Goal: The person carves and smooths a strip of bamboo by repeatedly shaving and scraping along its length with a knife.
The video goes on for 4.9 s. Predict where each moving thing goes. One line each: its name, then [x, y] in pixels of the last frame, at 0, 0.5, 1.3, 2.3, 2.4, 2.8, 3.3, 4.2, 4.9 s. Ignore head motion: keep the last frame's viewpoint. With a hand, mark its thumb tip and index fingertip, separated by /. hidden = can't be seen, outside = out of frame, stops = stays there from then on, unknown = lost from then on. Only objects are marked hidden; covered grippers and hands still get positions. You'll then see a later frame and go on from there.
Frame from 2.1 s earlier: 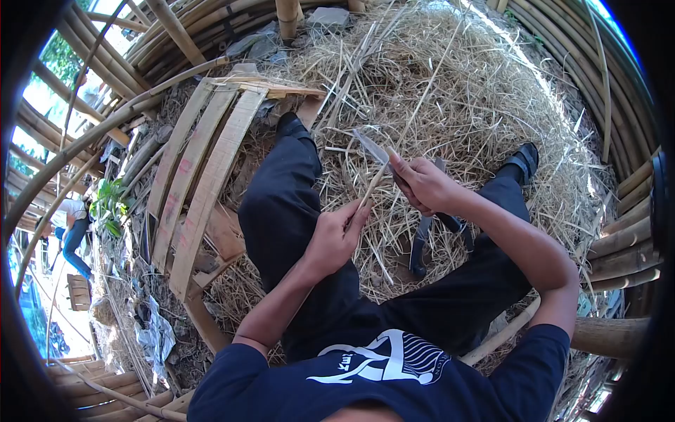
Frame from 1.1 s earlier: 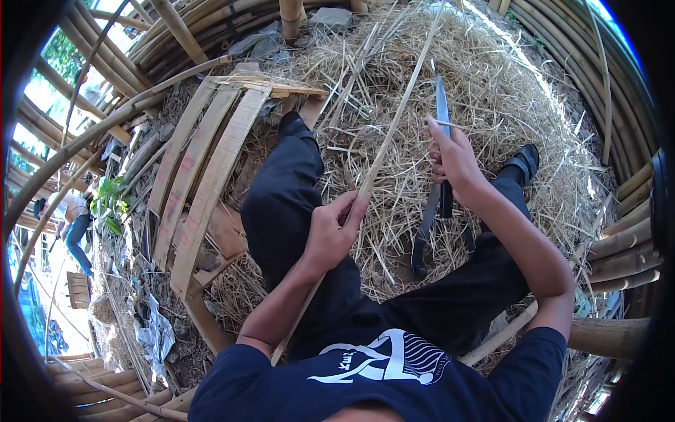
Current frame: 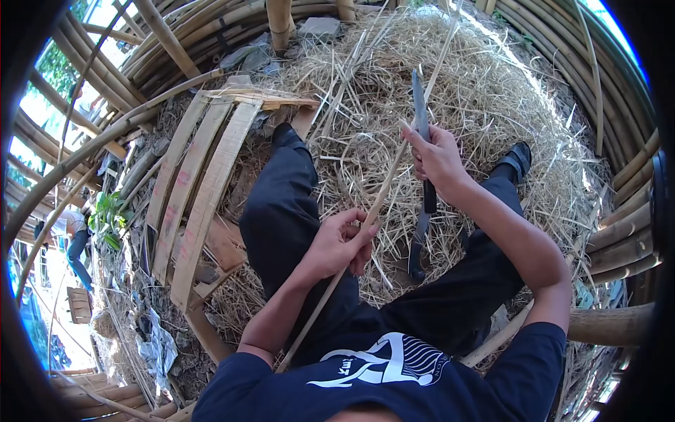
thin bamboo strip: [387, 187] [369, 184] [358, 191] [349, 188] [351, 192] [362, 189] [362, 195] [365, 192] [367, 211]
black-handled knife with shiny blade: [422, 118] [381, 172] [370, 183] [401, 125] [491, 97] [430, 121] [380, 179] [387, 172] [495, 103]
left hand: [376, 229]/[374, 227] [362, 203]/[373, 206] [355, 205]/[364, 195] [347, 204]/[355, 189] [342, 227]/[352, 210] [361, 218]/[367, 201] [364, 210]/[371, 198] [364, 219]/[360, 195] [343, 275]/[345, 253]
right hand: [404, 125]/[406, 138] [377, 192]/[384, 194] [384, 195]/[397, 195] [416, 134]/[421, 141] [486, 94]/[483, 100] [444, 136]/[446, 150] [393, 184]/[406, 182] [398, 179]/[416, 187] [487, 107]/[489, 121]

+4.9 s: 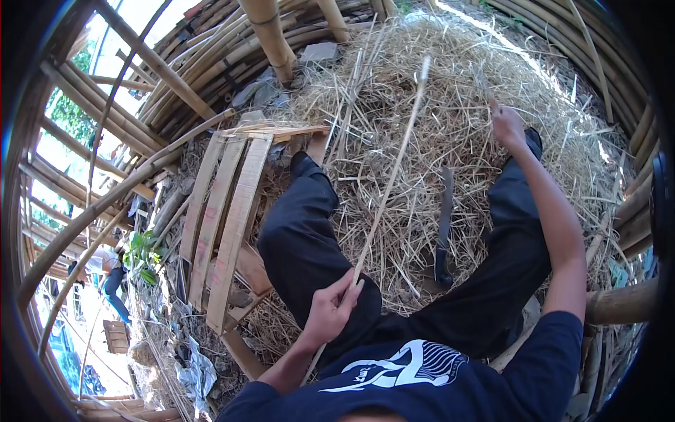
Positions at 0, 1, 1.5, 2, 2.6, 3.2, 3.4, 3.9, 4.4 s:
thin bamboo strip: [376, 224] [405, 216] [387, 201] [373, 210] [369, 220] [381, 222] [398, 222] [377, 212] [371, 219]
black-handled knife with shiny blade: [489, 95] [451, 118] [416, 126] [383, 199] [423, 135] [452, 117] [431, 112] [387, 181] [383, 194]
left hand: [359, 286]/[360, 265] [380, 284]/[389, 273] [383, 220]/[391, 211] [374, 213]/[383, 207] [368, 230]/[378, 223] [378, 241]/[386, 229] [393, 243]/[401, 234] [383, 206]/[391, 198] [377, 208]/[387, 205]
right hand: [482, 100]/[489, 114] [431, 126]/[444, 141] [398, 136]/[407, 154] [398, 205]/[415, 203] [434, 137]/[451, 142] [441, 118]/[449, 143] [416, 134]/[429, 152] [402, 189]/[416, 190] [399, 198]/[410, 195]

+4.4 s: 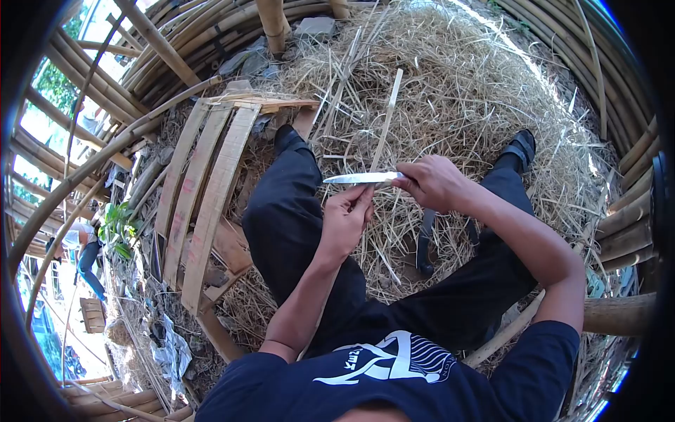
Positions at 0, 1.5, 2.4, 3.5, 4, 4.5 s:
black-handled knife with shiny blade: [378, 177] [410, 133] [409, 130] [402, 146] [405, 134] [406, 140]
right hand: [394, 183]/[405, 181] [403, 162]/[427, 170] [409, 148]/[430, 156] [422, 156]/[430, 157] [431, 141]/[435, 146] [421, 162]/[432, 167]

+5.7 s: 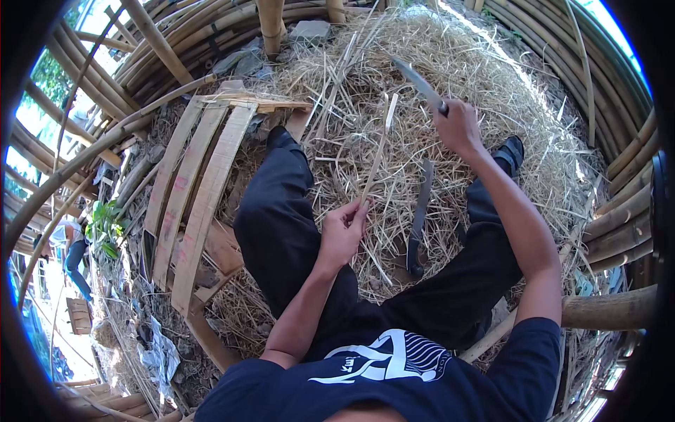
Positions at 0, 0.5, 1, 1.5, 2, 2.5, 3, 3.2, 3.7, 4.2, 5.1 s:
thin bamboo strip: [359, 209] [367, 207] [375, 208] [369, 203] [371, 195] [383, 195] [359, 188] [360, 187] [360, 194] [352, 199] [358, 197]
black-handled knife with shiny blade: [428, 93] [402, 105] [411, 94] [477, 72] [407, 122] [444, 89] [400, 139] [386, 163] [367, 185] [433, 98] [392, 134]
left hand: [367, 208]/[372, 202] [374, 208]/[380, 201] [380, 208]/[385, 201] [377, 199]/[383, 195] [379, 191]/[386, 185] [364, 250]/[374, 243] [355, 225]/[350, 195] [356, 218]/[351, 188] [357, 221]/[358, 197] [342, 247]/[344, 224] [352, 238]/[350, 211]
right hand: [436, 104]/[440, 110] [397, 119]/[405, 129] [405, 110]/[410, 126] [469, 88]/[478, 100] [392, 148]/[404, 164] [420, 104]/[418, 112] [408, 160]/[422, 164] [398, 180]/[411, 177] [380, 190]/[400, 181] [443, 109]/[449, 127] [406, 146]/[413, 160]

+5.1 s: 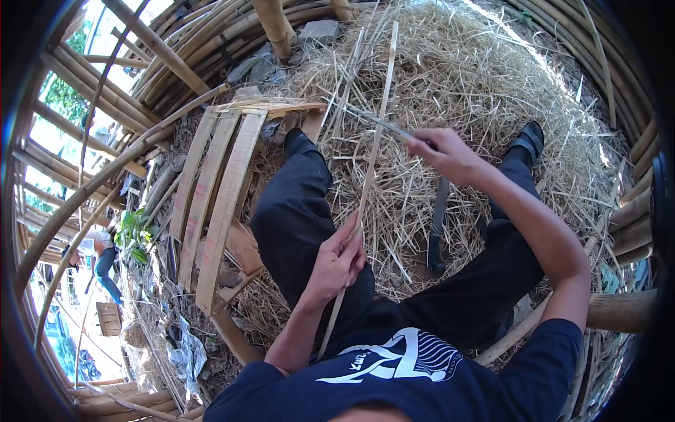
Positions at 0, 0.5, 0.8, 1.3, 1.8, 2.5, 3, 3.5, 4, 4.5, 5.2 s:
thin bamboo strip: [364, 196] [378, 192] [367, 195] [360, 202] [362, 198] [383, 197] [365, 193] [364, 189] [362, 190] [361, 192] [370, 180]
black-handled knife with shiny blade: [393, 130] [381, 156] [373, 185] [407, 124] [385, 169] [413, 137] [372, 178] [372, 187] [380, 167] [389, 159] [370, 184]
left hand: [358, 237]/[357, 210] [375, 203]/[377, 185] [366, 201]/[377, 192] [359, 220]/[362, 200] [363, 205]/[367, 186] [381, 218]/[381, 198] [366, 214]/[373, 209] [364, 215]/[366, 218] [361, 214]/[362, 191] [357, 211]/[366, 191] [369, 215]/[366, 188]
right hand: [407, 141]/[418, 154] [390, 170]/[403, 168] [389, 190]/[404, 190] [425, 135]/[435, 148] [403, 168]/[418, 171] [393, 148]/[400, 161] [389, 188]/[405, 187] [392, 188]/[403, 185] [394, 175]/[407, 179] [405, 164]/[421, 167] [389, 183]/[401, 187]

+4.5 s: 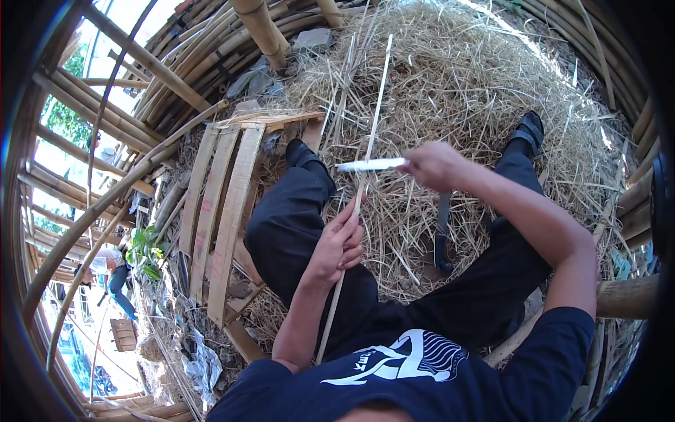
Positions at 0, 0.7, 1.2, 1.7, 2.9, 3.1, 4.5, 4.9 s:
thin bamboo strip: [359, 198] [366, 185] [368, 195] [370, 194] [272, 208] [288, 167] outside outside
black-handled knife with shiny blade: [385, 164] [366, 190] [418, 104] [385, 161] [356, 169] [364, 146] [380, 125] [387, 130]
left hand: [355, 218]/[363, 197] [367, 220]/[363, 194] [359, 244]/[356, 221] [364, 232]/[360, 204] [308, 200]/[296, 186] [309, 223]/[289, 221] [353, 61]/[352, 37] [400, 56]/[404, 49]
right hand: [400, 167]/[417, 168] [384, 187]/[398, 190] [431, 117]/[439, 134] [400, 165]/[416, 175] [384, 168]/[370, 159] [379, 159]/[375, 151] [379, 141]/[387, 147] [385, 142]/[395, 149]

